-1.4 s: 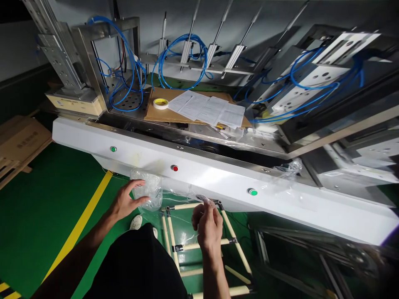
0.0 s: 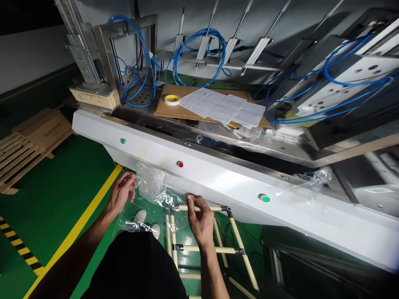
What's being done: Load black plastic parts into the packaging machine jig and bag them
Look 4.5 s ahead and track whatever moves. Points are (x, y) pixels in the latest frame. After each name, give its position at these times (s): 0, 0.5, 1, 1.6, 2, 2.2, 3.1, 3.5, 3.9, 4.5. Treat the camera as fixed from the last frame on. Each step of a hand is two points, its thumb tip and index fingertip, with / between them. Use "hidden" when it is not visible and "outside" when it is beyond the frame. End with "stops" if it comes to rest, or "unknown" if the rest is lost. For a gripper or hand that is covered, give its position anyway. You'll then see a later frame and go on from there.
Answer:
clear flat plastic bag: (156, 208) (154, 197) (150, 153) (157, 134) (160, 136) (159, 135) (162, 134) stops
left hand: (137, 174)/(135, 178) (127, 164)/(127, 167) (129, 134)/(129, 138) (143, 113)/(141, 121) (144, 114)/(144, 119) (146, 116)/(144, 118) (135, 124)/(132, 125) (132, 130)/(131, 126) (136, 123)/(136, 120) (142, 128)/(145, 126)
right hand: (187, 194)/(184, 200) (187, 175)/(184, 183) (177, 144)/(174, 148) (178, 122)/(178, 130) (169, 135)/(175, 131) (154, 144)/(161, 133) (155, 150)/(164, 133) (157, 146)/(164, 133) (157, 150)/(166, 133) (163, 142)/(170, 132)

